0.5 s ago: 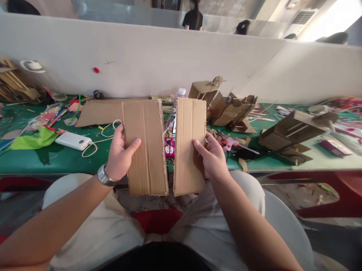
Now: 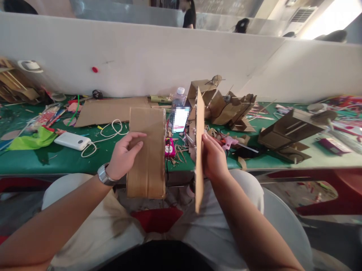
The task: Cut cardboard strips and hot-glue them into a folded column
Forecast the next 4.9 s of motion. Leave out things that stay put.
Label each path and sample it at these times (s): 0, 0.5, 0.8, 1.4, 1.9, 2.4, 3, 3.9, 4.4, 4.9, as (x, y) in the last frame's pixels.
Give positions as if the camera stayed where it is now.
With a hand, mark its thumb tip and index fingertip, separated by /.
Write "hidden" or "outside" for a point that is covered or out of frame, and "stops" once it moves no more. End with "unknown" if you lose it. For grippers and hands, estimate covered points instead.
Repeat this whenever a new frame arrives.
wide brown cardboard strip: (148, 153) (148, 173) (145, 174) (152, 117) (152, 120) (153, 119) (152, 118) (155, 119) stops
narrow brown cardboard strip: (190, 156) (192, 168) (181, 179) (148, 166) (149, 168) stops
left hand: (144, 142)/(144, 135) (152, 149)/(155, 144) (150, 151)/(153, 147) (139, 135)/(142, 139) (142, 138)/(145, 138) (145, 140)/(148, 140) (143, 137)/(146, 138) (144, 139)/(147, 139) (144, 139)/(147, 139) (146, 141)/(149, 142)

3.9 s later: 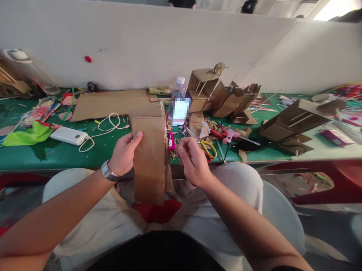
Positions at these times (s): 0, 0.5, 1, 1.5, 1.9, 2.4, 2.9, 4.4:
wide brown cardboard strip: (153, 111) (153, 111) (153, 111) (160, 119) (162, 121) (164, 122) (172, 166) (172, 155)
narrow brown cardboard strip: (149, 160) (149, 160) (150, 162) (154, 166) (156, 167) (156, 166) (153, 167) (151, 156)
left hand: (142, 132)/(146, 132) (142, 132)/(146, 132) (144, 135)/(147, 135) (150, 142)/(153, 139) (151, 144)/(156, 138) (153, 144)/(157, 140) (148, 138)/(151, 138) (140, 131)/(145, 133)
right hand: (179, 147)/(179, 151) (168, 158)/(166, 156) (172, 159)/(172, 160) (177, 147)/(176, 142) (179, 145)/(179, 147) (180, 147)/(181, 149) (185, 146)/(184, 154) (179, 148)/(183, 152)

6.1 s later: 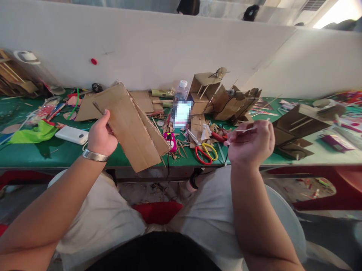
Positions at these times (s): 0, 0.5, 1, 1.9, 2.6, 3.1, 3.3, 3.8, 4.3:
wide brown cardboard strip: (153, 134) (163, 153) (144, 145) (151, 153) (166, 155) (169, 154) (170, 153) (165, 121) (163, 122)
narrow brown cardboard strip: (128, 128) (139, 141) (120, 129) (132, 142) (147, 149) (149, 151) (150, 152) (153, 152) (153, 152)
left hand: (109, 111)/(111, 109) (125, 120)/(129, 120) (105, 109)/(110, 104) (123, 122)/(126, 121) (139, 129)/(141, 130) unknown
right hand: (261, 120)/(251, 129) (185, 123)/(186, 127) (169, 134)/(166, 135) (171, 127)/(162, 126) (164, 140)/(169, 137) (168, 134)/(174, 132) (170, 132)/(175, 130) (175, 127)/(176, 115) (177, 124)/(176, 121)

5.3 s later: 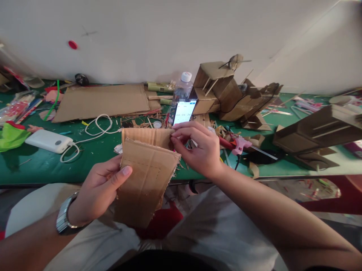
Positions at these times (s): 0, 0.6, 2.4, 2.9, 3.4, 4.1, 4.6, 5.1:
wide brown cardboard strip: (153, 137) (152, 139) (152, 141) (149, 144) (149, 147) (147, 144) (149, 134) (149, 135)
left hand: (133, 166)/(141, 157) (131, 168)/(139, 158) (131, 171)/(138, 161) (133, 176)/(137, 173) (132, 179)/(145, 177) unknown
right hand: (176, 137)/(173, 139) (175, 143)/(173, 146) (175, 144)/(174, 145) (174, 145)/(173, 146) (173, 146)/(173, 147) (175, 145)/(170, 145) (180, 140)/(176, 136) (177, 141)/(171, 143)

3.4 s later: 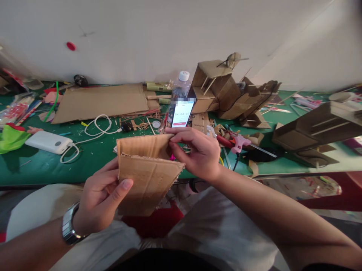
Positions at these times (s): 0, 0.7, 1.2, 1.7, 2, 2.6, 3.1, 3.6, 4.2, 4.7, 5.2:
wide brown cardboard strip: (147, 146) (146, 143) (147, 133) (147, 133) (152, 131) (168, 160) (170, 163) (170, 163) (171, 165) (171, 163) (153, 137)
narrow brown cardboard strip: (147, 183) (143, 181) (140, 180) (140, 182) (139, 183) (138, 190) (138, 193) (140, 193) (139, 193) (140, 192) (142, 183)
right hand: (172, 144)/(171, 145) (173, 144)/(168, 144) (178, 139)/(174, 134) (176, 140)/(169, 141) (176, 138)/(172, 141) (179, 148)/(171, 150) (183, 154)/(176, 156) (178, 154)/(174, 144) (177, 156)/(181, 156) (177, 155)/(178, 153) (175, 146)/(173, 142)

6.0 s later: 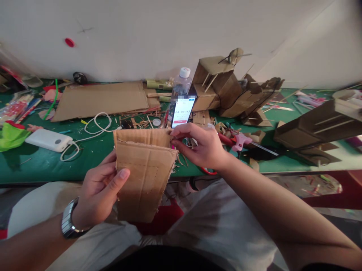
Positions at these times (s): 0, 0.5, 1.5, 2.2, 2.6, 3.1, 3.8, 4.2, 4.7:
wide brown cardboard strip: (147, 138) (148, 137) (145, 135) (147, 146) (145, 143) (145, 137) (168, 162) (168, 166) (162, 154)
narrow brown cardboard strip: (144, 181) (144, 180) (141, 179) (148, 176) (146, 174) (143, 177) (143, 177) (141, 178) (137, 170)
left hand: (132, 165)/(138, 171) (131, 165)/(139, 170) (126, 166)/(136, 167) (131, 177)/(138, 179) (131, 176)/(139, 178) (130, 167)/(139, 169) (124, 152)/(134, 152) (122, 151)/(132, 148) (116, 147)/(124, 142)
right hand: (175, 143)/(172, 137) (176, 145)/(175, 139) (173, 145)/(179, 139) (170, 139)/(173, 141) (173, 137)/(171, 138) (170, 139)/(173, 138) (173, 137)/(173, 138) (173, 139)/(172, 141) (168, 143)/(169, 144)

